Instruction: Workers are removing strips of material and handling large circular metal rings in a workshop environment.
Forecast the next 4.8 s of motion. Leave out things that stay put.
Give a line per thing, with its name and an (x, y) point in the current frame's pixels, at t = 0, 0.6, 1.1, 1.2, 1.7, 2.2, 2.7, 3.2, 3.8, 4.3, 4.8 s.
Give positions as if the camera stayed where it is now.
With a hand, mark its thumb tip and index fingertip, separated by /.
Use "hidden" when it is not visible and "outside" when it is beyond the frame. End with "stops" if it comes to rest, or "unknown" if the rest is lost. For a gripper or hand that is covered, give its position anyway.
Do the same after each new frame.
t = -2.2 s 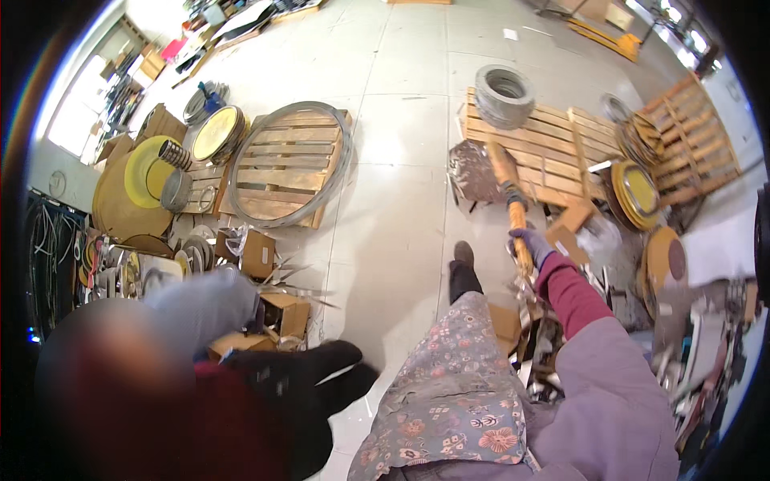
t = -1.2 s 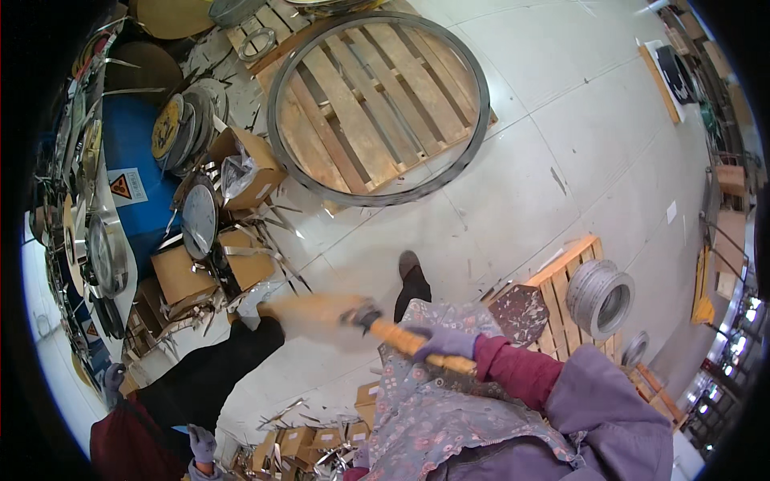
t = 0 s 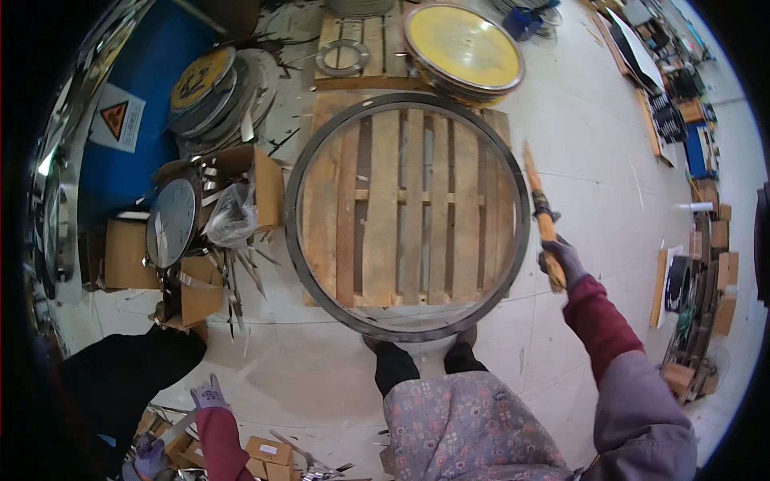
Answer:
straw hand broom: (541, 207) (433, 147) (384, 166) (340, 88) (239, 84) stops
long flat metal strip: (178, 427) (309, 365) (264, 377) (251, 380) (220, 462) (494, 397) (544, 398) (474, 305) (474, 292) (483, 264) (496, 248)
left hand: (228, 405)/(209, 374) (315, 426)/(313, 419) (288, 435)/(288, 424) (298, 433)/(296, 421) (245, 437)/(230, 419) (499, 381)/(489, 368) (574, 375)/(571, 366) (591, 340)/(579, 338) (597, 343)/(585, 343) (591, 325)/(577, 326) (591, 288)/(580, 292)
right hand: (540, 248)/(540, 240) (444, 234)/(445, 196) (391, 294)/(398, 239) (288, 186)/(306, 150) (394, 418)/(360, 392) (621, 334)/(620, 322) (614, 349)/(601, 348) (529, 292)/(519, 293) (526, 286)/(518, 289) (535, 246)/(524, 249) (555, 233)/(549, 238)

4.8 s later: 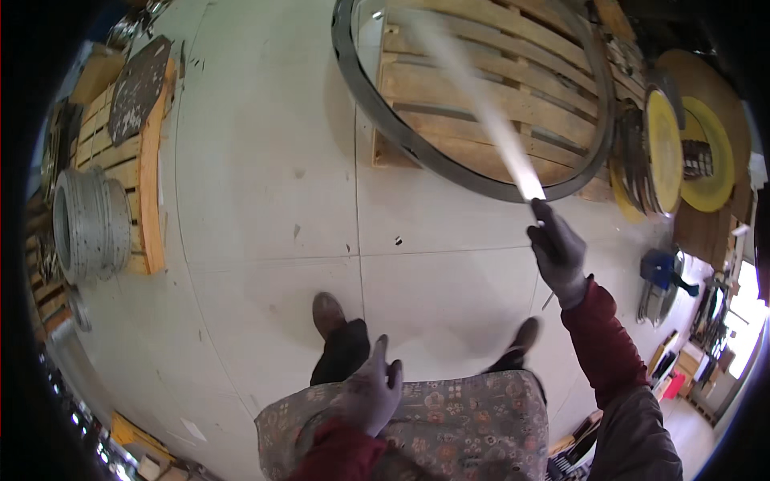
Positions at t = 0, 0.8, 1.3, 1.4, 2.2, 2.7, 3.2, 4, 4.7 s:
long flat metal strip: (493, 120) (501, 154) (499, 176) (504, 185) (513, 205) (592, 125) (344, 6) (364, 5) (356, 9)
left hand: (399, 365)/(387, 339) (520, 386)/(506, 378) (535, 375)/(521, 368) (534, 376)/(520, 370) (529, 384)/(512, 374) (400, 458)/(393, 430) (173, 297)/(170, 252) (160, 199)/(178, 178) (165, 202)/(179, 185)
right hand: (530, 239)/(535, 207) (545, 226)/(542, 207) (570, 228)/(561, 213) (571, 225)/(564, 209) (592, 262)/(585, 241) (618, 353)/(627, 302) (360, 83)/(375, 57) (341, 67)/(357, 44) (328, 73)/(345, 49)

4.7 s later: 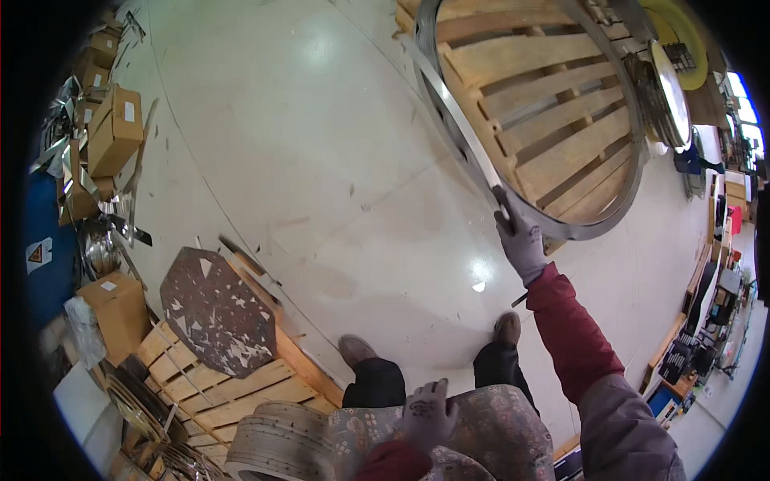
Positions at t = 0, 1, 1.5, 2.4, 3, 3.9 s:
long flat metal strip: (466, 130) (443, 62) (439, 63) (497, 71) outside (460, 6)
left hand: (454, 404)/(444, 384) (280, 205)/(294, 162) (237, 202)/(253, 186) (240, 219)/(257, 203) (220, 153)/(229, 151) (230, 6)/(241, 9)
right hand: (499, 221)/(502, 192) (450, 156)/(460, 127) (426, 150)/(440, 120) (458, 142)/(477, 109) (410, 38)/(443, 21) (391, 23)/(420, 17)

